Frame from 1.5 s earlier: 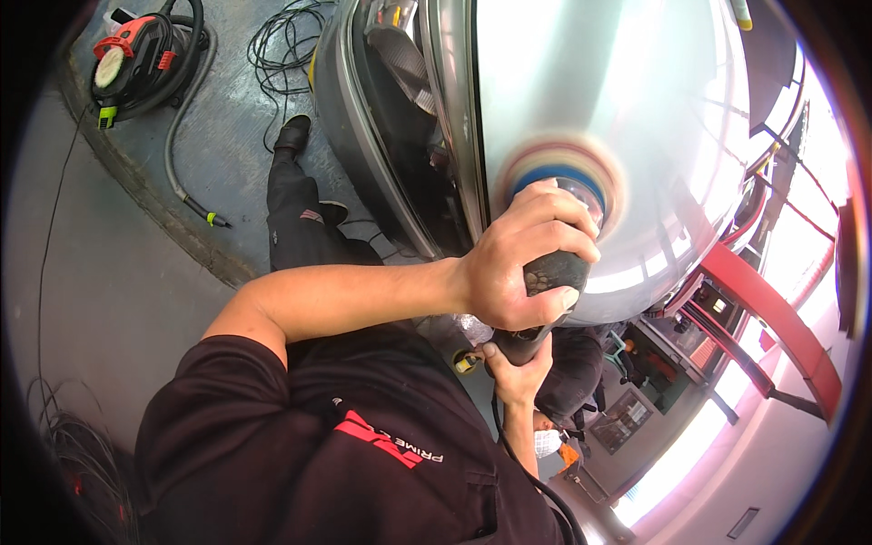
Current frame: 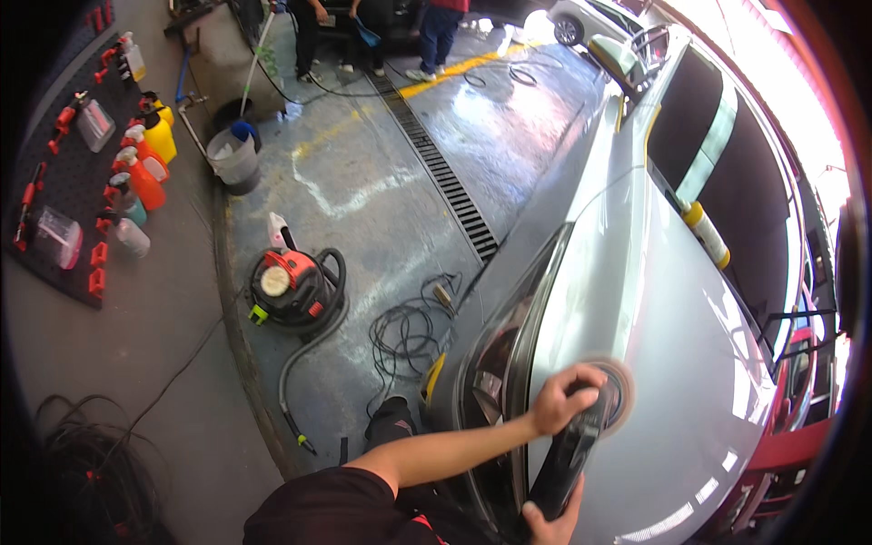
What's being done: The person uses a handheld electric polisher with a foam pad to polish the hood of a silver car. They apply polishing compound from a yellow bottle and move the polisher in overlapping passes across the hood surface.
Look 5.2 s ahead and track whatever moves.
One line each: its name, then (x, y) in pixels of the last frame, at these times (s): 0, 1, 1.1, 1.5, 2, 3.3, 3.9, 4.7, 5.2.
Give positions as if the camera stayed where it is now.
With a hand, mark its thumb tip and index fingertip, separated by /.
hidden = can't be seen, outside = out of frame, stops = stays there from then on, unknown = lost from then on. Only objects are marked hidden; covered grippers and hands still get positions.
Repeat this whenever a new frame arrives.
black electric polisher with foam pad: (579, 436) (604, 271) (604, 255) (610, 214) (629, 200) (620, 307) (565, 500) (547, 527) (564, 480)
left hand: (592, 394)/(598, 384) (612, 236)/(618, 224) (612, 217)/(617, 208) (617, 165)/(620, 163) (647, 147)/(651, 149) (645, 250)/(655, 246) (581, 504)/(601, 494) outside (562, 493)/(580, 478)
right hand: (525, 505)/(578, 471) (556, 334)/(608, 320) (561, 310)/(610, 299) (585, 242)/(621, 239) (622, 203)/(636, 213) (582, 344)/(606, 330) outside/(541, 517) outside (513, 543)/(550, 518)

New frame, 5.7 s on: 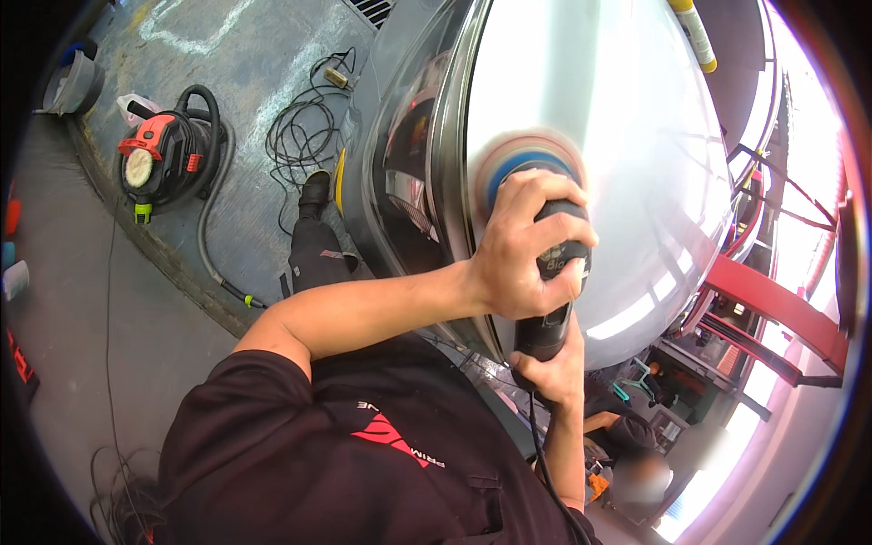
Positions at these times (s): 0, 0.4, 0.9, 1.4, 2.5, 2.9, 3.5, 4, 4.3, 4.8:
black electric polisher with foam pad: (549, 252) (515, 226) (504, 217) (489, 269) outside outside (555, 152) (558, 148) (576, 110) (580, 81)
left hand: (568, 264)/(581, 242) (558, 218)/(569, 201) (534, 243)/(557, 216) (517, 307)/(538, 284) outside outside (567, 142)/(593, 107) (579, 138)/(598, 112) (594, 80)/(606, 58) (595, 44)/(607, 24)
right hand: (513, 355)/(538, 312) (495, 342)/(498, 284) (469, 349)/(479, 288) (456, 383)/(471, 326) (494, 41)/(525, 49) outside (485, 282)/(552, 216) (484, 277)/(545, 223) (504, 237)/(564, 194) (513, 204)/(569, 177)

